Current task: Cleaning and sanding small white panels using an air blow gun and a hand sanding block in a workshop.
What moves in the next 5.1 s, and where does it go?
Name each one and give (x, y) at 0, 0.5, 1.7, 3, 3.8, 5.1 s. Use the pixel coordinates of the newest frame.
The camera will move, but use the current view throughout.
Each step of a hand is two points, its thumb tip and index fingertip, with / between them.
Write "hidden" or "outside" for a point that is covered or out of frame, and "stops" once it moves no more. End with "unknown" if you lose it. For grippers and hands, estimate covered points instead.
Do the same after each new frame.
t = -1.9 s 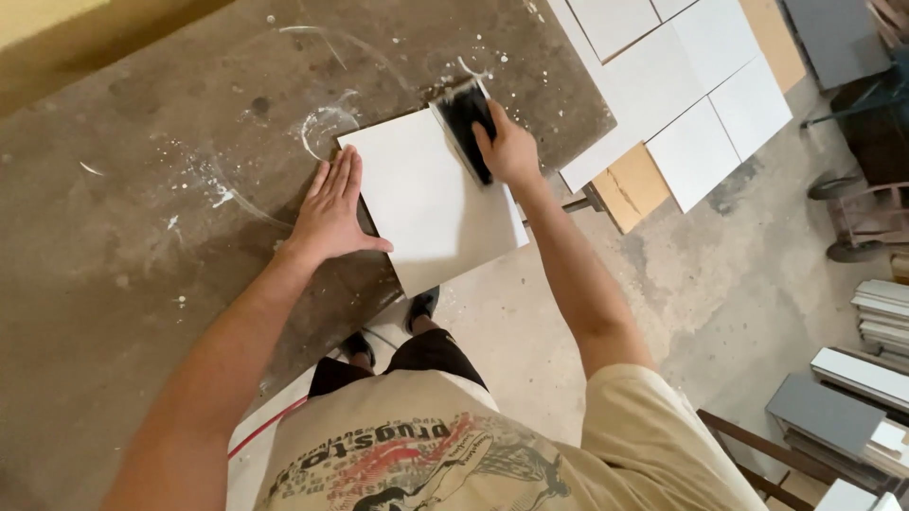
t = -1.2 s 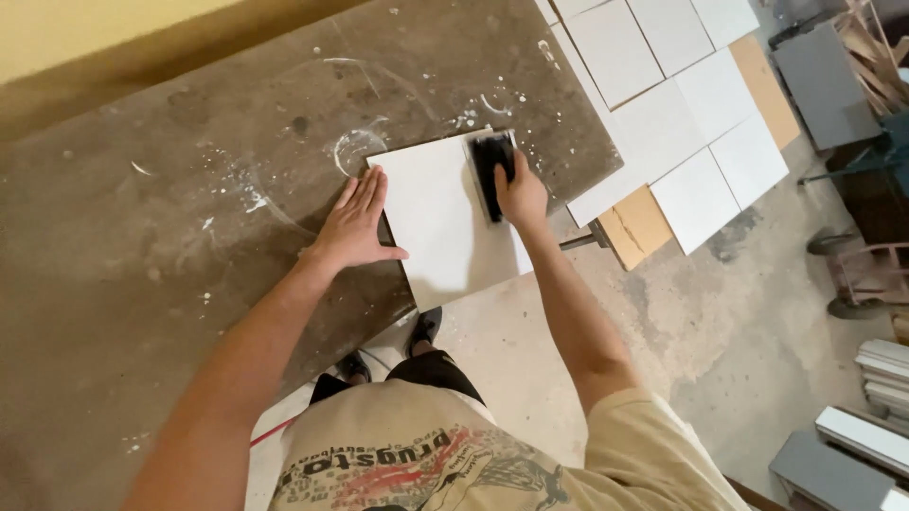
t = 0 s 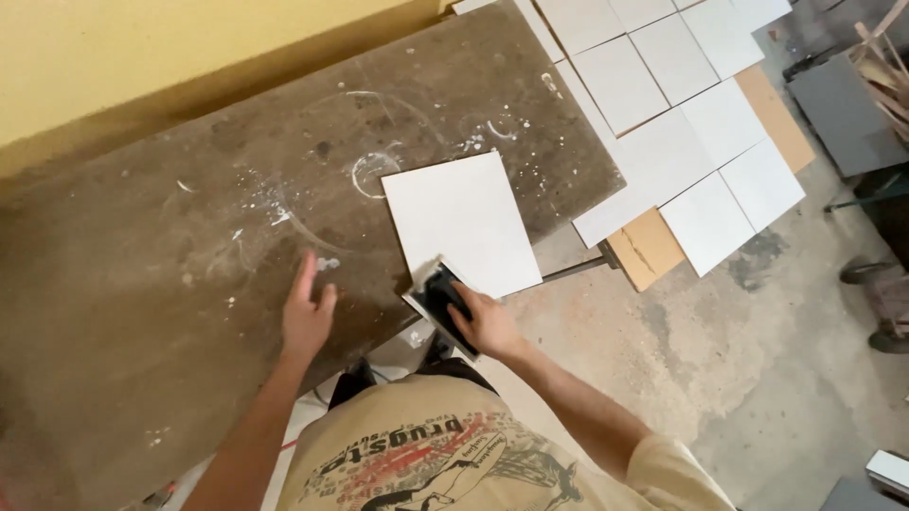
black hand sanding block: (445, 304) (573, 168) stops
metal air blow gun with red hose: hidden outside (505, 342) (512, 295) (472, 270) (524, 312)
left hand: (330, 287)/(309, 252) (94, 368)/(46, 364) (435, 312)/(445, 302) (504, 297)/(520, 251) (453, 261)/(464, 211) (481, 309)/(510, 290)
right hand: (444, 310)/(450, 283) (586, 156)/(609, 139) (490, 358)/(503, 350) (506, 287)/(512, 302) (467, 268)/(478, 284) (520, 311)/(527, 325)

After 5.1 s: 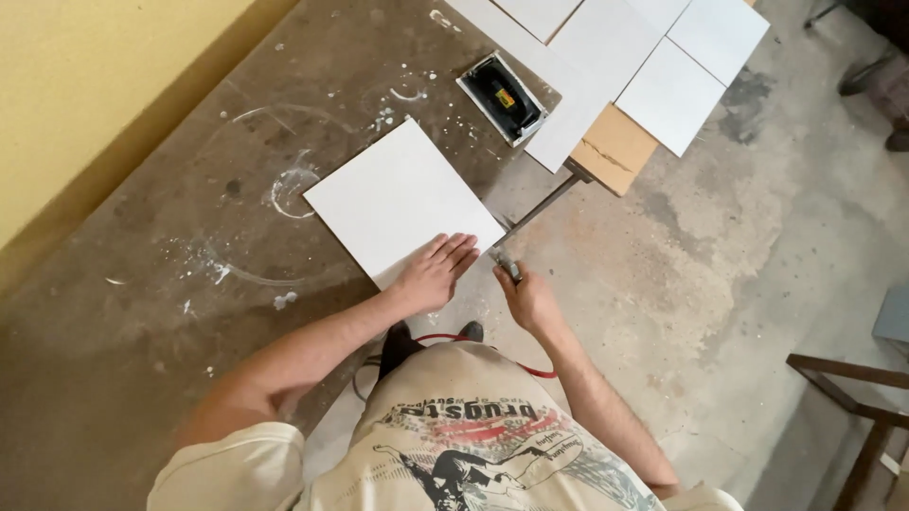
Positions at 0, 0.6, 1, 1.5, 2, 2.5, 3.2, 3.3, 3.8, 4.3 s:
metal air blow gun with red hose: (506, 264) (466, 296) (437, 263) (397, 235) (393, 210) (440, 194) (518, 237) (521, 248) (456, 272) (444, 268)
left hand: (457, 281)/(478, 252) (446, 302)/(437, 255) (420, 307)/(410, 248) (388, 223)/(344, 187) (378, 204)/(320, 170) (420, 183)/(380, 141) (506, 262)/(495, 204) (504, 279)/(505, 230) (399, 183)/(367, 144) (381, 222)/(343, 182)
right hand: (491, 271)/(506, 280) (451, 303)/(464, 301) (431, 272)/(447, 276) (387, 243)/(409, 250) (384, 216)/(407, 228) (429, 196)/(446, 214) (503, 234)/(511, 256) (504, 247)/(515, 269) (444, 278)/(459, 283) (433, 275)/(450, 277)

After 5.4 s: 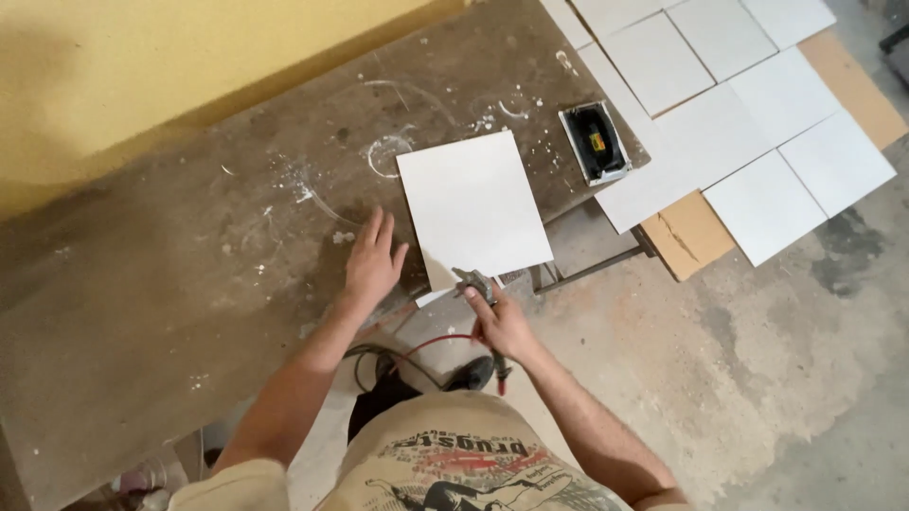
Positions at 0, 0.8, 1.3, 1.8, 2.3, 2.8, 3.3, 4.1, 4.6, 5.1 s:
white square panel: (473, 210) (475, 211) (464, 198) outside outside outside outside outside outside outside
metal air blow gun with red hose: (477, 288) (50, 284) (60, 287) stops
left hand: (407, 244)/(391, 214) (82, 313)/(95, 343) (181, 385)/(168, 387) outside outside outside outside outside outside outside
right hand: (468, 292)/(470, 286) (531, 262)/(523, 282) (511, 238)/(506, 236) outside outside outside outside outside outside outside

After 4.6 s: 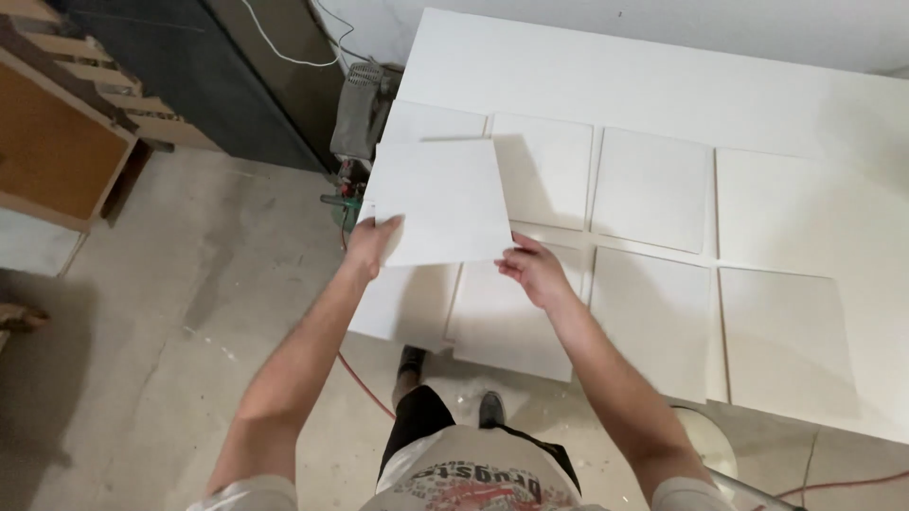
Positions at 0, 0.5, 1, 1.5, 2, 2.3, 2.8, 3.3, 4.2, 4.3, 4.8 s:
white square panel: (440, 202) (455, 82) (459, 83) (459, 83) hidden hidden hidden hidden hidden hidden hidden
left hand: (400, 216)/(388, 219) (409, 78)/(407, 94) (399, 64)/(398, 79) outside/(607, 478) outside outside outside outside outside outside outside
right hand: (504, 254)/(511, 236) (500, 123)/(507, 121) (486, 144)/(488, 147) outside/(596, 445) outside outside outside outside outside outside outside

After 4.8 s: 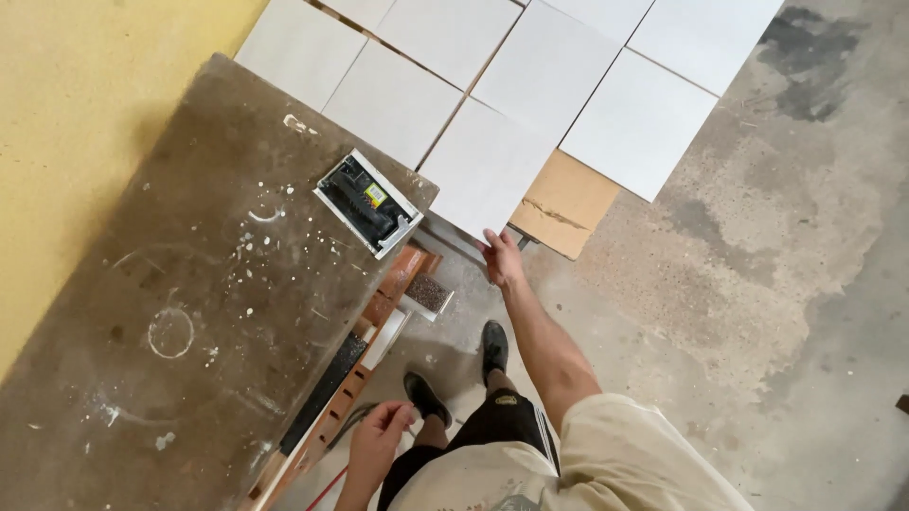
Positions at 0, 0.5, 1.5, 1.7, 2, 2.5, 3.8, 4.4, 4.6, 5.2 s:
black hand sanding block: (368, 202) (368, 202) (368, 202) (368, 202) (365, 199) (311, 303) (263, 253) (306, 298) (274, 299) (347, 327)
white square panel: (486, 168) (564, 209) (294, 322) (291, 325) stops
left hand: (406, 407)/(413, 412) (347, 358)/(353, 348) (233, 374)/(245, 387) (224, 369)/(222, 376) (244, 388)/(209, 337) (247, 397)/(193, 335) (246, 401)/(178, 334) (251, 399)/(175, 335) (250, 399)/(179, 335) (242, 400)/(181, 334)
right hand: (487, 231)/(488, 220) (574, 323)/(585, 295) (342, 335)/(346, 328) (386, 247)/(396, 256) (352, 197)/(366, 170) (290, 310)/(306, 277) (250, 254)/(249, 227) (295, 303)/(294, 275) (262, 306)/(265, 280) (336, 335)/(336, 309)

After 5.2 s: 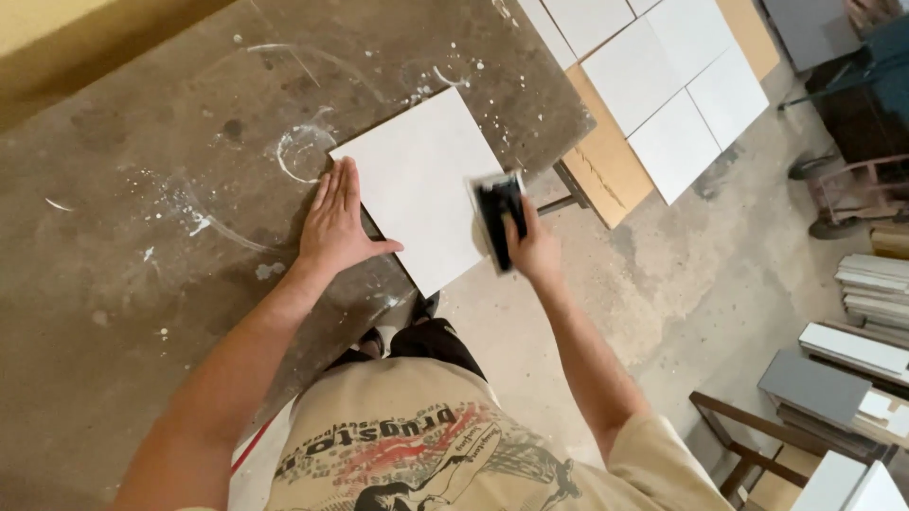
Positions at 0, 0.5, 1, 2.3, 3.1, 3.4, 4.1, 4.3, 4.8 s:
black hand sanding block: (500, 219) (475, 165) (420, 150) (465, 144) (472, 154) (487, 186) (563, 142) (555, 128) (566, 129)
left hand: (401, 255)/(354, 165) (402, 255)/(356, 165) (401, 257)/(350, 167) (408, 260)/(354, 169) (402, 258)/(351, 166) (400, 257)/(351, 168) (402, 257)/(356, 171) (403, 220)/(375, 174) (457, 167)/(439, 128)
right hand: (502, 221)/(515, 197) (477, 166)/(492, 139) (426, 152)/(432, 120) (473, 144)/(481, 116) (477, 152)/(484, 124) (494, 193)/(498, 162) (566, 135)/(586, 125) (558, 116)/(580, 103) (501, 272)/(498, 256)

